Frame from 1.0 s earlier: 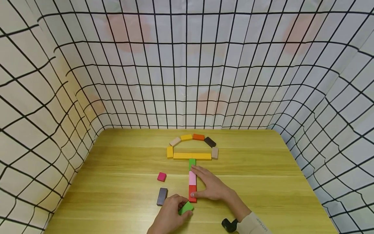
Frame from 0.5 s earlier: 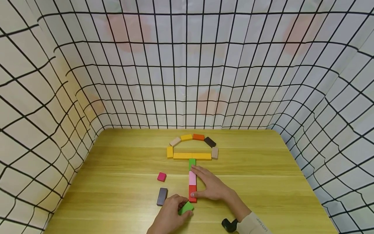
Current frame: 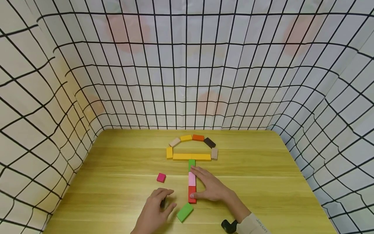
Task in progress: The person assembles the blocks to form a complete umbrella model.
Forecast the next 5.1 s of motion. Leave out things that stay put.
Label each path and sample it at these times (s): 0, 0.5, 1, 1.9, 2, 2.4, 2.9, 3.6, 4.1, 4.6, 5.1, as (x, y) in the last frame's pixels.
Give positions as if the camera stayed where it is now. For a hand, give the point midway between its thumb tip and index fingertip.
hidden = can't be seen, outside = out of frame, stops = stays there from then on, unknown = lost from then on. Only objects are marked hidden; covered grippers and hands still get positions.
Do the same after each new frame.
dark purple rectangular block: (162, 201) (162, 201) (163, 199) (171, 206) stops
left hand: (178, 197) (165, 202) (168, 198) (178, 206) (178, 206) (178, 205) (178, 205) (178, 204) (171, 190) (163, 176) (164, 179)

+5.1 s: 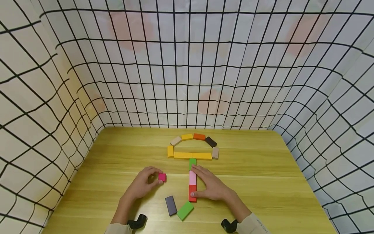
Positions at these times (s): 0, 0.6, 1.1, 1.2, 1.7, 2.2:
small magenta square block: (162, 177) (168, 188) (169, 190) stops
left hand: (165, 177) (171, 189) stops

